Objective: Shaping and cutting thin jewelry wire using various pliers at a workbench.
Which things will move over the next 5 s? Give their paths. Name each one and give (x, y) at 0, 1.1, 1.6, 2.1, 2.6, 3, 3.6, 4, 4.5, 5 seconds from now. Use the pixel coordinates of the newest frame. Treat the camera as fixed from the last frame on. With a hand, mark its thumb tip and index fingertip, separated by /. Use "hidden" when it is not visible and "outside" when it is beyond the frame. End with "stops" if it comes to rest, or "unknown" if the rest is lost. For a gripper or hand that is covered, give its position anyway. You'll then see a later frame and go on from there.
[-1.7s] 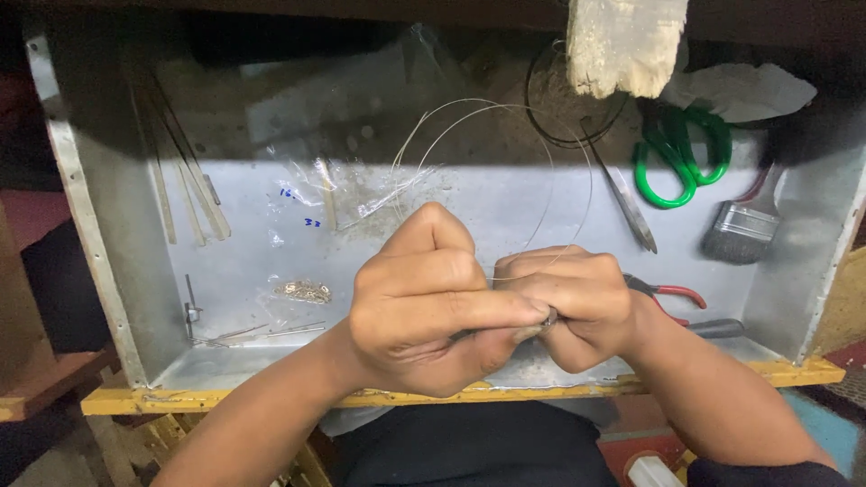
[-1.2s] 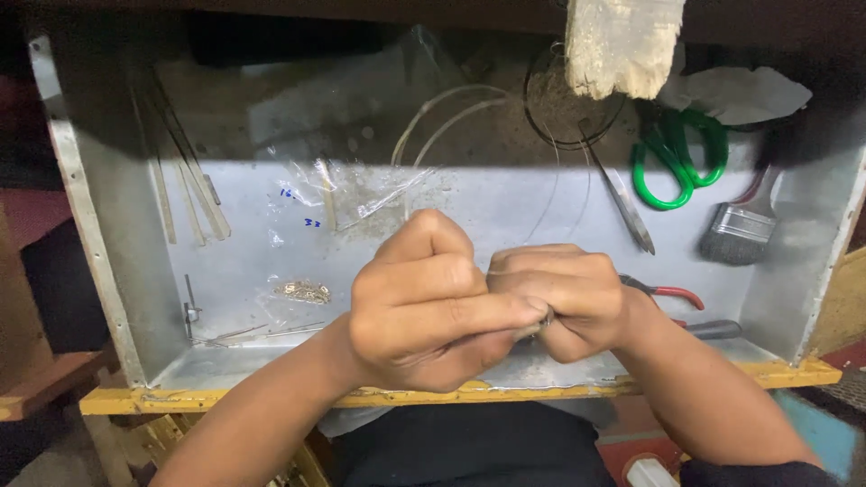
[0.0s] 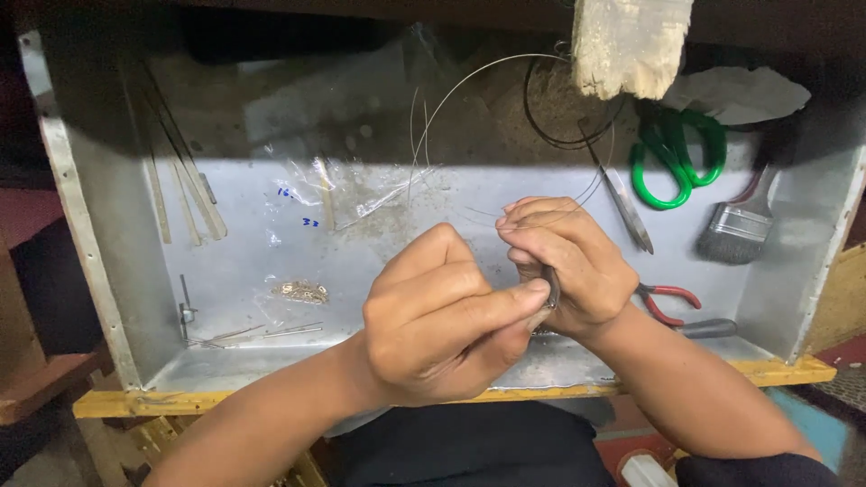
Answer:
thin silver wire coil: (503, 142) (487, 172) (502, 164) (503, 142) (497, 147) (488, 154) (497, 159) (501, 169) (497, 154) (495, 136)
pliers with one red and one black handle: (551, 284) (552, 314) (550, 305) (546, 286) (542, 285) (540, 293) (537, 293) (541, 302) (540, 289) (546, 282)
left hand: (528, 313)/(535, 291) (520, 340)/(549, 319) (534, 325)/(545, 307) (530, 313)/(534, 296) (526, 316)/(536, 292) (514, 296)/(532, 290) (508, 294)/(528, 294) (513, 306)/(532, 301) (516, 298)/(532, 291) (518, 309)/(537, 294)
right hand: (526, 254)/(510, 244) (533, 328)/(495, 301) (520, 314)/(494, 292) (524, 290)/(501, 246) (518, 310)/(488, 253) (505, 291)/(477, 273) (504, 291)/(483, 273) (509, 286)/(497, 298) (506, 299)/(477, 270) (513, 284)/(495, 241)

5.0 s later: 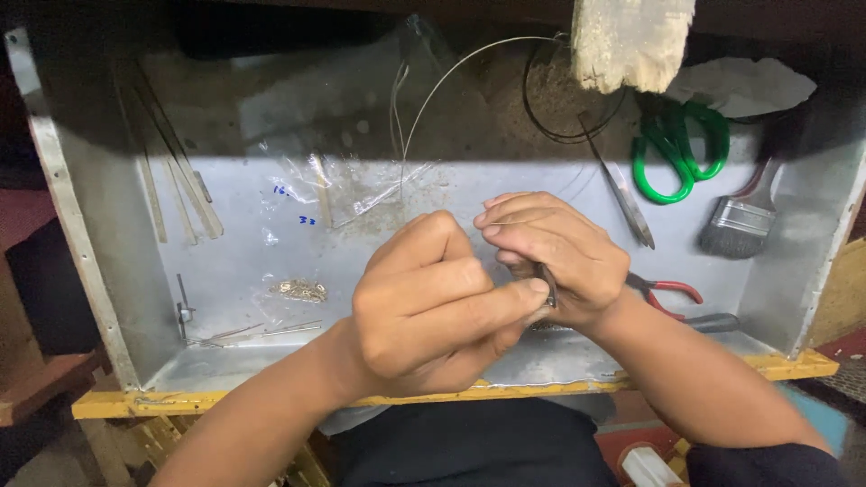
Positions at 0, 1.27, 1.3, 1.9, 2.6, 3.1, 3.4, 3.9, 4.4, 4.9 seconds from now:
thin silver wire coil: (494, 133) (508, 127) (508, 127) (496, 142) (493, 166) (504, 131) (503, 127) (505, 125) (503, 127) (495, 148)
pliers with one red and one black handle: (547, 281) (541, 274) (541, 274) (537, 278) (546, 310) (541, 276) (535, 270) (535, 267) (532, 265) (531, 284)
left hand: (518, 310)/(538, 294) (529, 308)/(537, 290) (528, 310)/(536, 290) (514, 308)/(533, 298) (513, 322)/(537, 306) (526, 312)/(539, 292) (525, 296)/(530, 281) (523, 292)/(532, 281) (523, 286)/(528, 278) (507, 313)/(526, 297)
right hand: (513, 284)/(495, 240) (512, 239)/(499, 226) (511, 236)/(499, 224) (513, 307)/(494, 260) (511, 292)/(509, 306) (507, 248)/(492, 236) (510, 258)/(493, 230) (510, 245)/(491, 228) (519, 272)/(488, 225) (510, 294)/(489, 268)

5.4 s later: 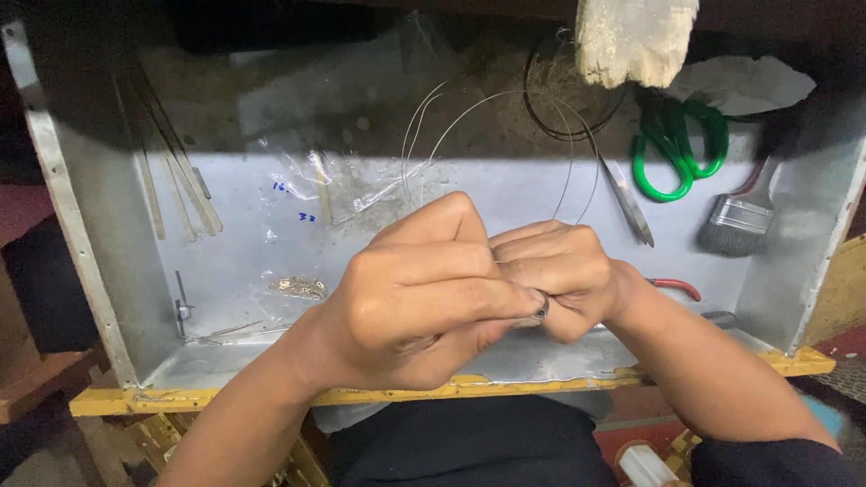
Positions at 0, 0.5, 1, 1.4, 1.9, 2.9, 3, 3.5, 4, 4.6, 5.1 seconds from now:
thin silver wire coil: (501, 165) (426, 132) (432, 114) (437, 119) (445, 116) (462, 131) (461, 129) (461, 135) (459, 132) (460, 136) (470, 152)
pliers with one red and one black handle: (543, 306) (610, 257) (568, 174) stops
green-handled scissors: (674, 137) (674, 137) (674, 137) (679, 156) (696, 215) (555, 266) (554, 265) (551, 263) (550, 264) (547, 272) (544, 280)
left hand: (514, 309)/(534, 302) (489, 225)/(491, 222) (472, 189)/(476, 193) (473, 195)/(481, 196) (481, 209)/(489, 211) (494, 230)/(502, 233) (491, 230)/(500, 233) (496, 228)/(500, 230) (495, 226)/(498, 231) (499, 228)/(501, 230) (499, 232)/(500, 231)
right hand: (510, 287)/(514, 301) (554, 275)/(531, 258) (636, 132)/(654, 156) (665, 181)/(686, 173) (581, 256)/(610, 231) (499, 265)/(547, 276) (501, 263)/(554, 273) (496, 263)/(550, 270) (493, 259)/(547, 272) (510, 264)/(556, 278) (521, 260)/(559, 283)

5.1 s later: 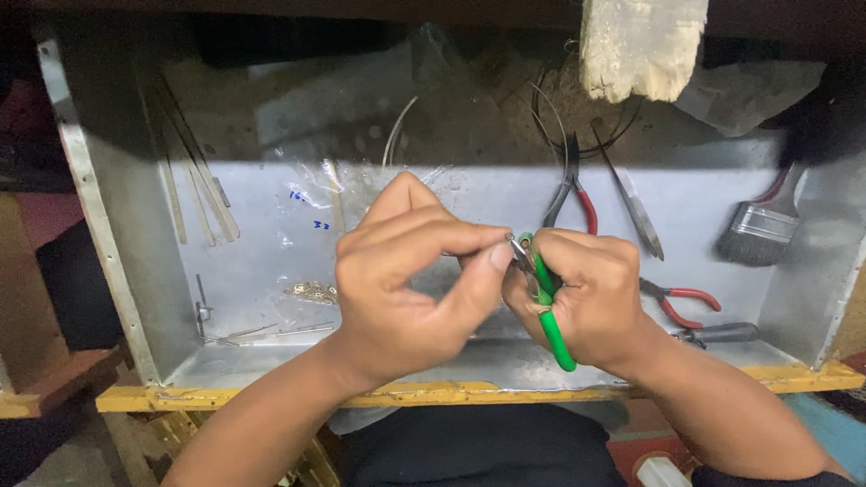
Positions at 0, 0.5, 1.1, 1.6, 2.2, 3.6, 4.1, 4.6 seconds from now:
thin silver wire coil: (474, 162) (484, 170) (485, 165) (482, 167) (482, 169) (455, 189) (465, 170) (466, 164)
pliers with one red and one black handle: (571, 184) (571, 184) (571, 184) (571, 184) (571, 184) (571, 184) (632, 178) hidden
green-handled scissors: (544, 292) (537, 287) (539, 283) (539, 286) (541, 289) (713, 150) stops
left hand: (502, 242)/(503, 240) (491, 232)/(504, 232) (486, 232)/(504, 229) (489, 236)/(501, 230) (490, 236)/(501, 233) (500, 222)/(480, 242) (456, 192)/(467, 193) (487, 210)/(491, 221)
right hand: (528, 268)/(566, 292) (502, 265)/(559, 284) (490, 267)/(553, 283) (491, 270)/(550, 284) (503, 269)/(562, 289) (571, 217)/(591, 198) (662, 174)/(659, 150) (608, 330)/(640, 255)

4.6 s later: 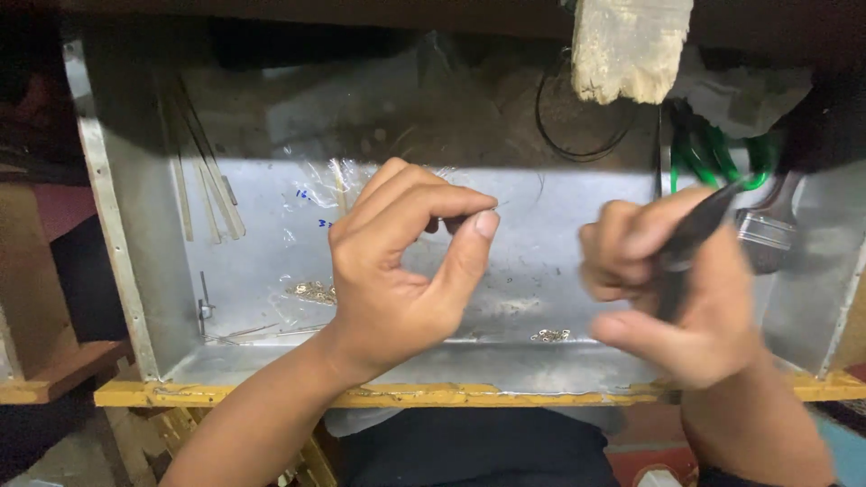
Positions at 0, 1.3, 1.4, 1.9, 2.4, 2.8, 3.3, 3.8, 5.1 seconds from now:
thin silver wire coil: (467, 165) (487, 163) (484, 164) (488, 165) (516, 180) (530, 176) (524, 177) (513, 176) (512, 184)
pliers with one red and one black handle: hidden hidden hidden (482, 257) (511, 290) (514, 317) hidden hidden (448, 288)
left hand: (486, 209)/(490, 220) (496, 294)/(501, 268) (496, 297)/(504, 266) (497, 295)/(500, 268) (511, 315)/(527, 301) (518, 338)/(541, 316) (526, 333)/(534, 320) (518, 319)/(522, 306) (516, 317)/(526, 315)
right hand: (602, 327)/(633, 255) (530, 250)/(509, 247) (531, 248)/(507, 245) (532, 247)/(512, 250) (534, 286)/(520, 300) (530, 296)/(536, 327) (528, 263)/(520, 248) (523, 263)/(515, 246) (524, 306)/(508, 265)

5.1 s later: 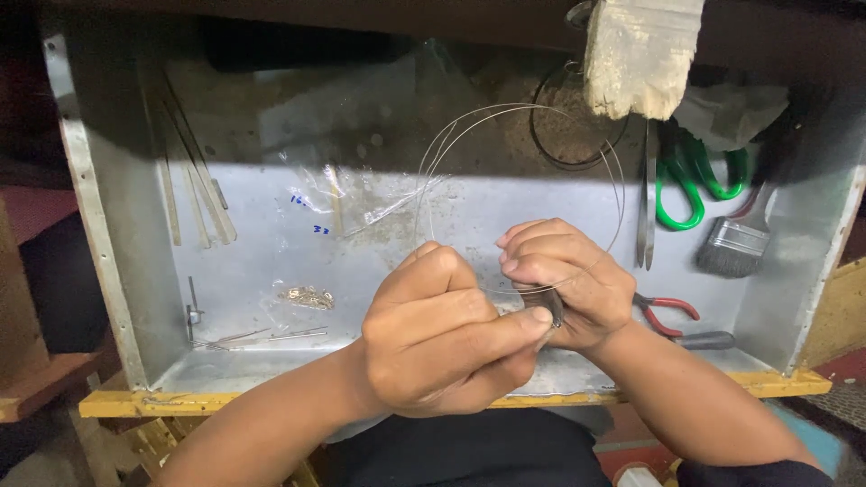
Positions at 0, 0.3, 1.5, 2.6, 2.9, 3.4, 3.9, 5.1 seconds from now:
thin silver wire coil: (521, 192) (522, 194) (517, 183) (521, 184) (522, 186) (515, 174) stops
left hand: (531, 322)/(539, 320) (535, 337)/(539, 328) (524, 332)/(550, 319) (529, 326)/(548, 318) (530, 322)/(548, 317) (531, 315)/(540, 308) (530, 308)/(533, 299) (529, 326)/(533, 314)
right hand: (531, 311)/(512, 271) (531, 326)/(513, 282) (536, 306)/(507, 302) (528, 303)/(507, 300) (528, 291)/(520, 307) (518, 301)/(496, 269) (515, 274)/(510, 252) (522, 307)/(510, 270)

